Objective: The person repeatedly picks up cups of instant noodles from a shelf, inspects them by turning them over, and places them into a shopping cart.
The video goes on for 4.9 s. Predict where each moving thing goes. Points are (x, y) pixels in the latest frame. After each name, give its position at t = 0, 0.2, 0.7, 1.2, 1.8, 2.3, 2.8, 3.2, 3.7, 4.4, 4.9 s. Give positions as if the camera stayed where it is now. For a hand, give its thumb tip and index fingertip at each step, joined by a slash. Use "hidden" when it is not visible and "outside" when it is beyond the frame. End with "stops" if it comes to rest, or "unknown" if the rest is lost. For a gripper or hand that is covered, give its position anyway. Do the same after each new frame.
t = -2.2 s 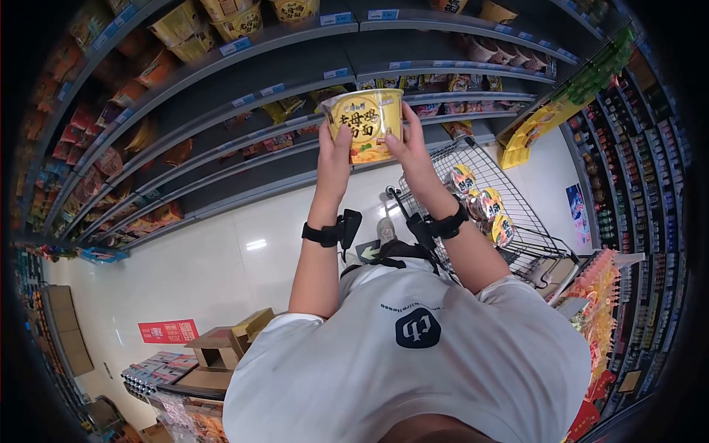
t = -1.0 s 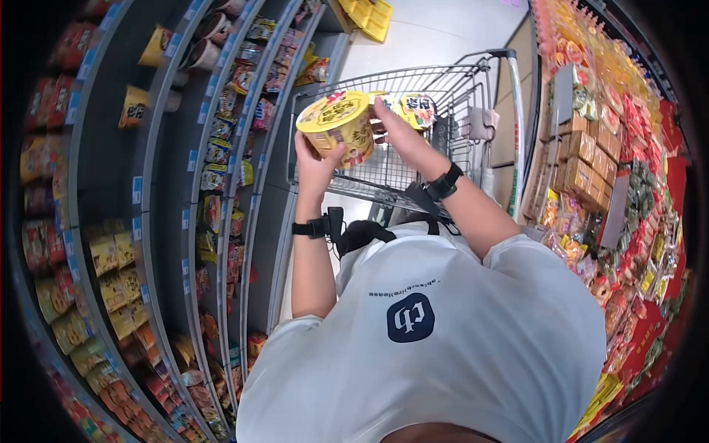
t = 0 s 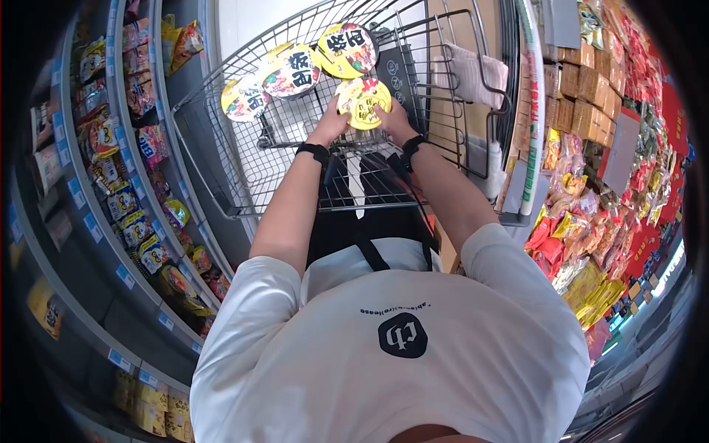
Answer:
left hand: (352, 113)/(342, 96) (350, 110)/(340, 94) (354, 96)/(340, 103) (342, 100)/(329, 101) (278, 252)/(276, 248) (339, 300)/(341, 295) (316, 310)/(318, 306) (331, 314)/(335, 309) (334, 308)/(338, 303) (314, 314)/(318, 308) (326, 327)/(328, 322)
right hand: (373, 106)/(376, 99) (375, 105)/(379, 102) (380, 104)/(377, 111) (385, 109)/(381, 116) (366, 159)/(361, 157) (390, 186)/(390, 176) (351, 216)/(350, 197) (341, 155)/(340, 134) (346, 190)/(345, 180) (339, 186)/(337, 178) (311, 211)/(305, 198)

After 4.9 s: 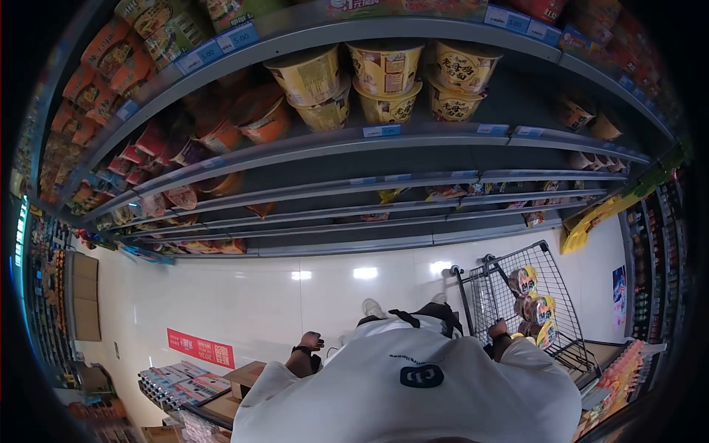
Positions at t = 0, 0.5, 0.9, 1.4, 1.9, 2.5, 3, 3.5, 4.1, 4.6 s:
left hand: (319, 333)/(321, 334) (325, 324)/(327, 326) (332, 319)/(334, 321) (335, 318)/(336, 321) (326, 331)/(327, 334) (327, 321)/(325, 324) stops
right hand: (491, 327)/(497, 322) (481, 328)/(484, 321) (477, 327)/(478, 321) (474, 327)/(477, 321) (476, 322)/(477, 326) (477, 325)/(479, 329) stops

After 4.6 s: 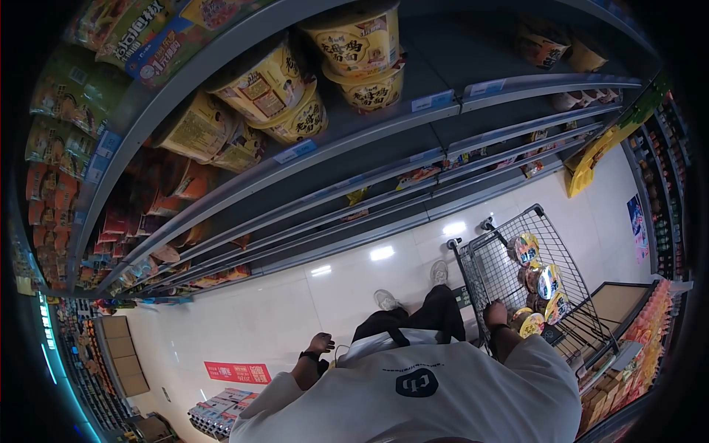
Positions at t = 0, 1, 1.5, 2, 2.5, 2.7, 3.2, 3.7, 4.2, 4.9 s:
yellow instant noodle cup: (260, 85) (260, 85) (260, 85) (260, 85) (261, 85) (264, 90) (306, 157) (345, 158) (341, 167) (347, 168)
right hand: (489, 307)/(490, 308) (486, 310)/(491, 306) (477, 241)/(481, 226) (322, 145)/(324, 107) (267, 116)/(293, 54) (277, 128)/(302, 54) (325, 179)/(339, 120) (353, 181)/(377, 118) (376, 173)/(369, 132) (376, 185)/(375, 141)

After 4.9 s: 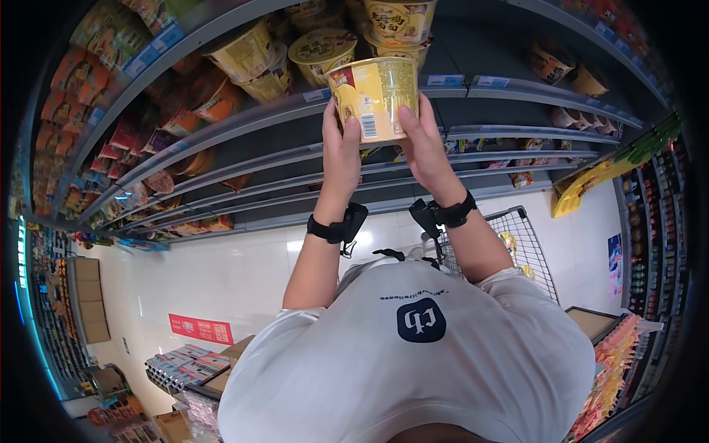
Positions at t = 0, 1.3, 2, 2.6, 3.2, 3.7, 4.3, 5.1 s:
yellow instant noodle cup: (374, 101) (355, 125) (380, 183) (488, 239) (543, 279) (517, 300) (489, 291) (484, 291)
left hand: (356, 117)/(342, 96) (317, 134)/(342, 119) (358, 183)/(368, 173) (488, 241)/(475, 211) (541, 283)/(541, 259) (504, 300)/(524, 282) (488, 284)/(488, 281) (482, 284)/(482, 281)
right hand: (400, 108)/(400, 88) (387, 134)/(382, 112) (405, 199)/(418, 176) (502, 260)/(517, 234) (546, 299)/(552, 284) (520, 310)/(514, 309) (488, 298)/(491, 296) (477, 297)/(476, 297)

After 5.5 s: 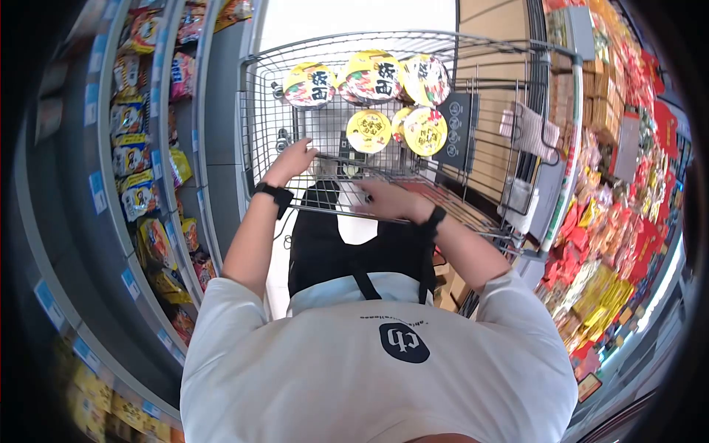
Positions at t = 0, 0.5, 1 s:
left hand: (314, 150)/(309, 140) (290, 295)/(292, 293) (389, 331)/(390, 330)
right hand: (354, 210)/(357, 189) (388, 217)/(386, 213) (378, 196)/(388, 188)

